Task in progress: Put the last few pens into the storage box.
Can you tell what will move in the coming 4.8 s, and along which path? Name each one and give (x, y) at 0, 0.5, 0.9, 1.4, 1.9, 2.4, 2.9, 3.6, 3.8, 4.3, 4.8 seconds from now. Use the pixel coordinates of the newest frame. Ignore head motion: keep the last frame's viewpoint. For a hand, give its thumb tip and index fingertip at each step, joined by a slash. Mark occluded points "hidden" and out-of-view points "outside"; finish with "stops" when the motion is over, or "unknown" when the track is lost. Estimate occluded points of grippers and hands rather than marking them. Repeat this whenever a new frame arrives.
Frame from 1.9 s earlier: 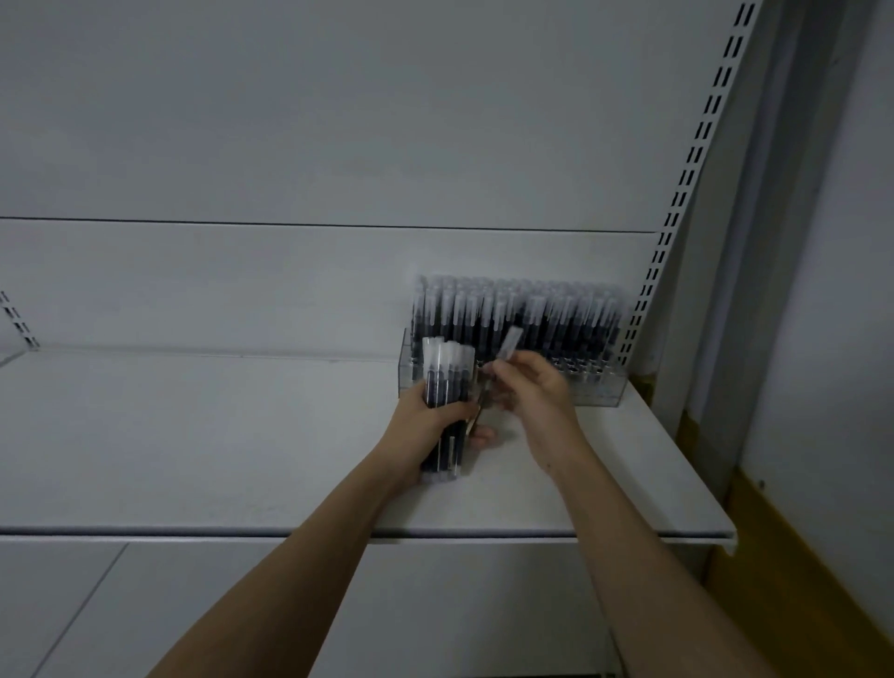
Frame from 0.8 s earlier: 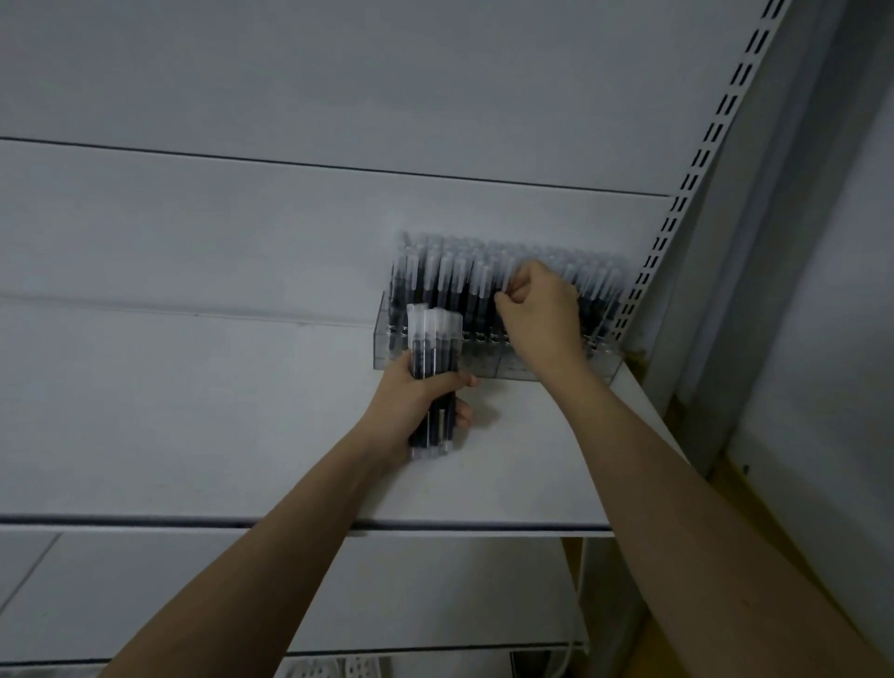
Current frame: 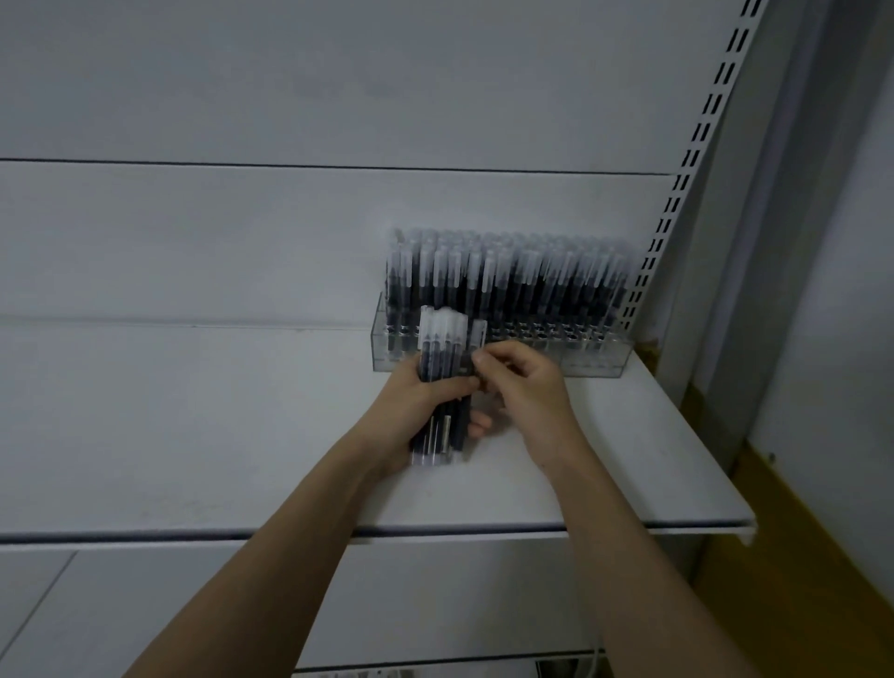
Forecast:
bunch of black pens: (439, 386) (437, 385) (435, 384) (434, 383) (440, 388) (440, 390) (432, 386) (433, 385) (433, 385) (444, 390) (490, 386)
black pen with clear cap: (469, 383) (497, 361) (533, 276) (515, 293) hidden hidden hidden hidden hidden hidden hidden
black pen with clear cap: hidden hidden hidden hidden (464, 380) (492, 369) (528, 326) (540, 277) (534, 293) hidden hidden
black pen with clear cap: hidden hidden hidden hidden hidden hidden hidden hidden hidden (468, 376) (522, 367)
left hand: (479, 384)/(481, 368) (477, 383)/(476, 368) (474, 380)/(465, 361) (474, 379)/(465, 360) (477, 385)/(479, 365) (477, 393)/(483, 374) (468, 383)/(463, 362) (467, 381)/(459, 356) (468, 381)/(459, 357) (477, 387)/(479, 366) (529, 385)/(539, 369)
right hand: (477, 355)/(474, 358) (509, 342)/(514, 334) (542, 249)/(555, 235) (513, 302)/(522, 288) (474, 357)/(463, 363) (505, 346)/(499, 352) (534, 307)/(532, 312) (537, 257)/(548, 260) (530, 291)/(540, 296) (510, 363)/(508, 365) (536, 343)/(522, 352)

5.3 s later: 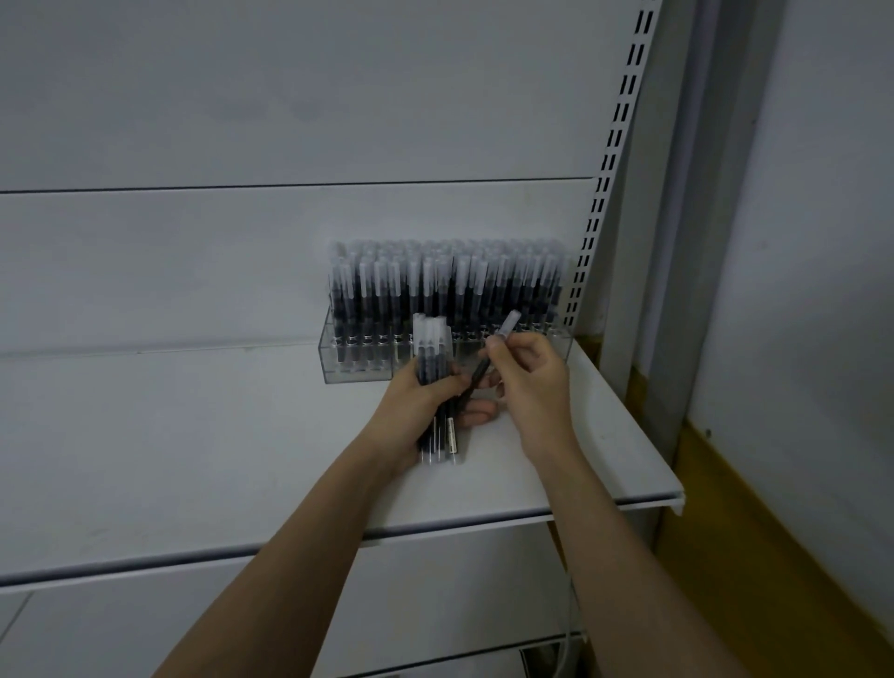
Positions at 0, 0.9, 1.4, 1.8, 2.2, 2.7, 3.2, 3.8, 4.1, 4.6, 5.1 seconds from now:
black pen with clear cap: (483, 366) (500, 278) (490, 305) hidden hidden hidden hidden hidden hidden hidden hidden
black pen with clear cap: hidden hidden hidden (465, 386) (503, 370) (497, 362) (523, 272) (504, 302) (499, 299) hidden hidden
black pen with clear cap: hidden hidden hidden hidden hidden hidden hidden hidden (455, 378) (497, 373) (499, 366)
left hand: (471, 380)/(481, 375) (456, 372)/(458, 371) (459, 368)/(467, 358) (467, 374)/(475, 369) (480, 399)/(486, 379) (476, 389)/(478, 371) (469, 379)/(468, 361) (466, 373)/(467, 355) (469, 373)/(475, 364) (477, 388)/(485, 374) (474, 387)/(476, 372)
right hand: (491, 340)/(497, 347) (500, 254)/(516, 253) (478, 306)/(500, 290) (464, 354)/(459, 357) (525, 343)/(501, 334) (499, 343)/(504, 341) (530, 251)/(538, 236) (499, 302)/(507, 296) (489, 332)/(491, 329) (514, 340)/(510, 349) (512, 345)/(510, 347)

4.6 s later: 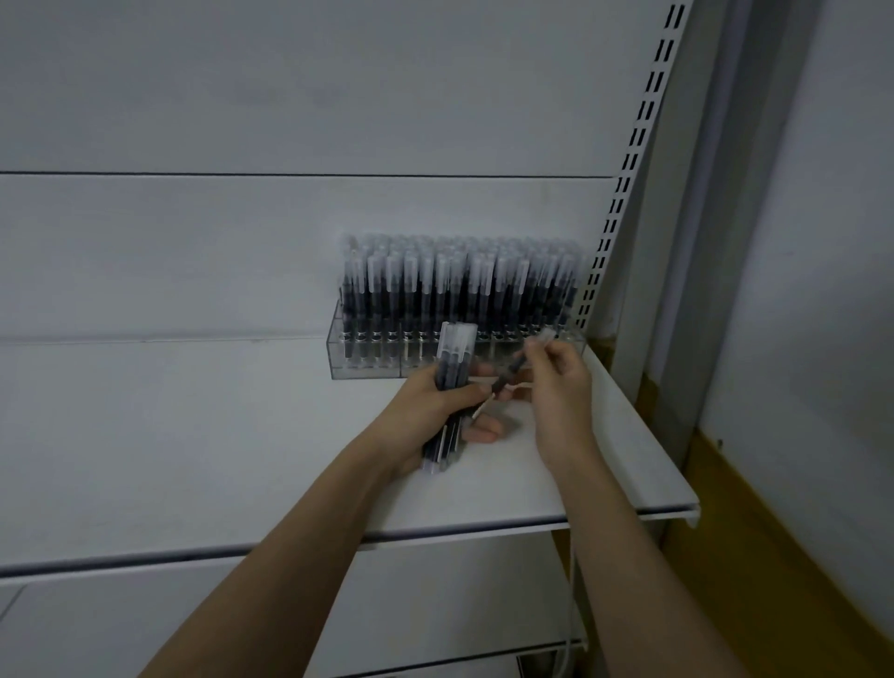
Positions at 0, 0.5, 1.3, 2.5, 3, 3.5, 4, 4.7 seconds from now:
bunch of black pens: (448, 396) (445, 396) (462, 353) (466, 373) (483, 387) (474, 385) (467, 378) (475, 378)
black pen with clear cap: (508, 375) (510, 367) (540, 281) (533, 305) hidden hidden hidden hidden
black pen with clear cap: hidden hidden hidden hidden (510, 370) (521, 376) (570, 272) (551, 294)
left hand: (489, 390)/(496, 375) (485, 388)/(488, 373) (491, 339)/(496, 339) (493, 353)/(494, 348) (521, 376)/(525, 367) (504, 360)/(513, 363) (493, 343)/(484, 362) (490, 349)/(498, 355)
right hand: (527, 342)/(523, 351) (525, 346)/(523, 348) (546, 251)/(563, 250) (529, 294)/(538, 299) (514, 344)/(515, 348) (534, 342)/(544, 323) (578, 240)/(584, 210) (552, 278)/(550, 260)

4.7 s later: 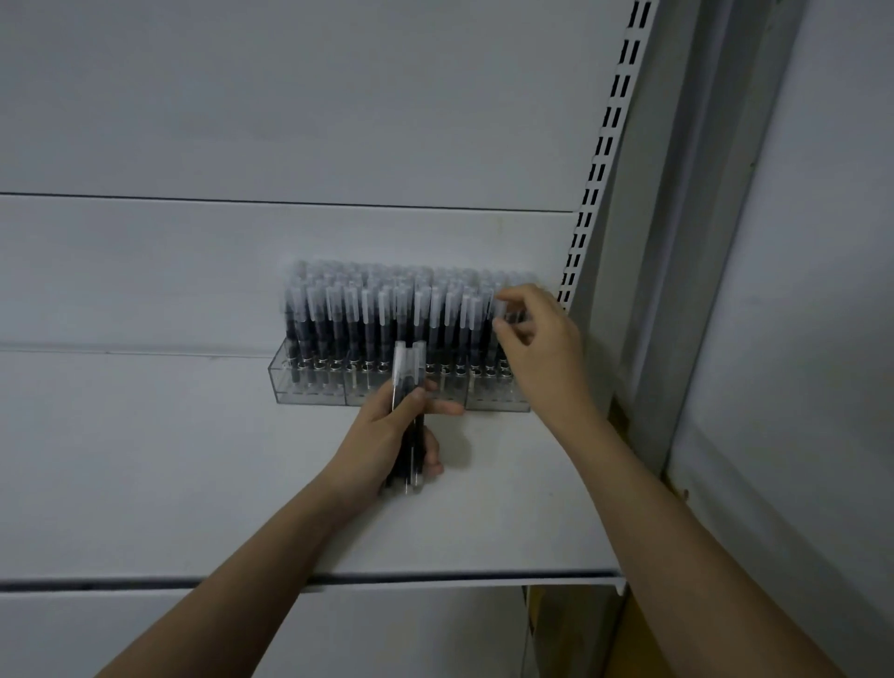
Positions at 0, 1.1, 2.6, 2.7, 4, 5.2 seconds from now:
bunch of black pens: (408, 417) (412, 421) (424, 413) (422, 412) (242, 416) hidden
left hand: (425, 388)/(435, 393) (436, 396)/(453, 392) (448, 381)/(470, 396) (447, 382)/(465, 397) (267, 384)/(293, 383) (223, 372)/(241, 402)
right hand: (496, 316)/(495, 298) (545, 255)/(542, 237) (557, 254)/(565, 249) (550, 261)/(559, 255) (276, 316)/(272, 288) (211, 351)/(221, 313)

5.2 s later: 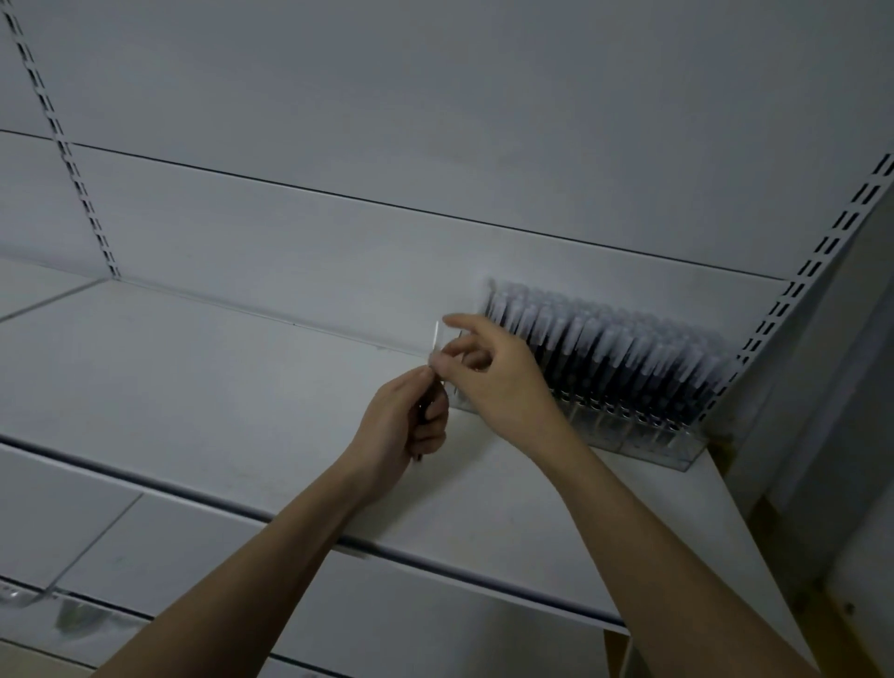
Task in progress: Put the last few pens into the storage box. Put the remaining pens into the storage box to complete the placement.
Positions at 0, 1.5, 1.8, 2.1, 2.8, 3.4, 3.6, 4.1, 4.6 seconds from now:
bunch of black pens: hidden outside outside outside outside outside outside outside (165, 423)
black pen with clear cap: (427, 391) (482, 351) hidden hidden hidden hidden hidden hidden hidden
black pen with clear cap: hidden hidden hidden hidden hidden hidden hidden outside (198, 450)
left hand: (433, 369)/(448, 400) (420, 412)/(411, 387) (295, 378)/(300, 354) outside/(8, 305) outside outside outside outside (150, 502)/(175, 467)
right hand: (434, 349)/(441, 316) (477, 344)/(502, 361) (340, 312)/(364, 302) outside/(24, 290) outside outside outside outside (216, 396)/(219, 409)

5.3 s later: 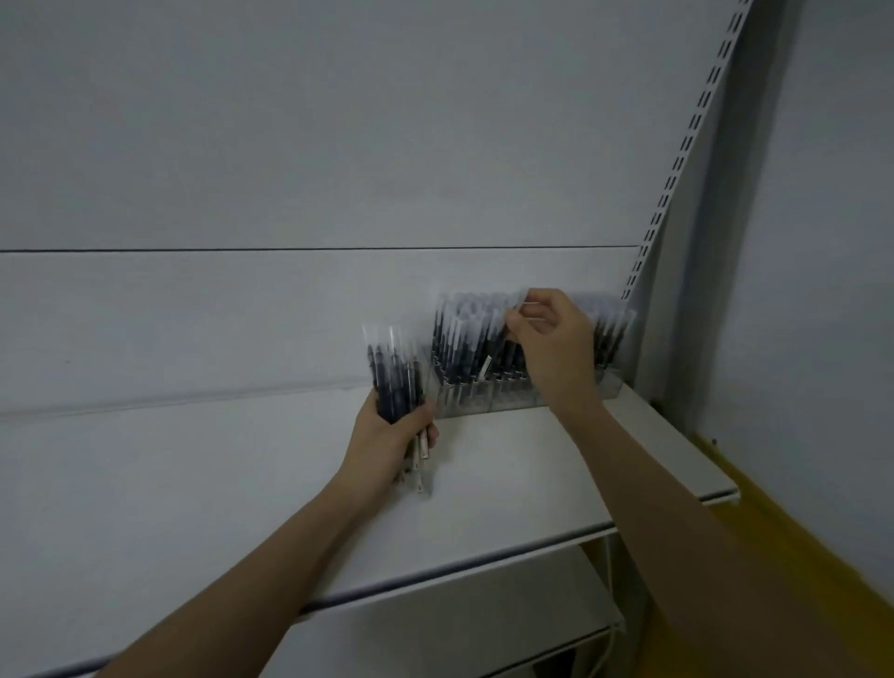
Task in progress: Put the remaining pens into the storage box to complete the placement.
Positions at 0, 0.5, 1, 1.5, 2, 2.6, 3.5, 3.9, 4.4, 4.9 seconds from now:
bunch of black pens: (401, 403) (415, 423) (432, 425) (430, 429) (419, 424) (425, 428) (471, 437) (468, 435) (472, 435) (476, 439)
black pen with clear cap: (500, 340) (483, 354) (491, 361) hidden hidden hidden hidden hidden hidden hidden
black pen with clear cap: hidden hidden (463, 402) (478, 403) (517, 333) (493, 361) hidden hidden hidden hidden
black pen with clear cap: hidden hidden hidden hidden hidden hidden (535, 353) (528, 340) (510, 363) hidden
left hand: (431, 405)/(420, 404) (454, 410)/(443, 411) (476, 424)/(477, 420) (476, 422)/(475, 413) (457, 430)/(464, 418) (464, 425)/(465, 414) (513, 430)/(509, 425) (508, 428)/(507, 426) (510, 425)/(504, 426) (519, 426)/(510, 423)
right hand: (507, 312)/(518, 300) (476, 336)/(483, 329) (487, 337)/(500, 332) (481, 374)/(475, 374) (515, 308)/(524, 306) (487, 350)/(497, 348) (540, 332)/(546, 325) (528, 312)/(539, 305) (505, 355)/(518, 345) (515, 393)/(506, 400)

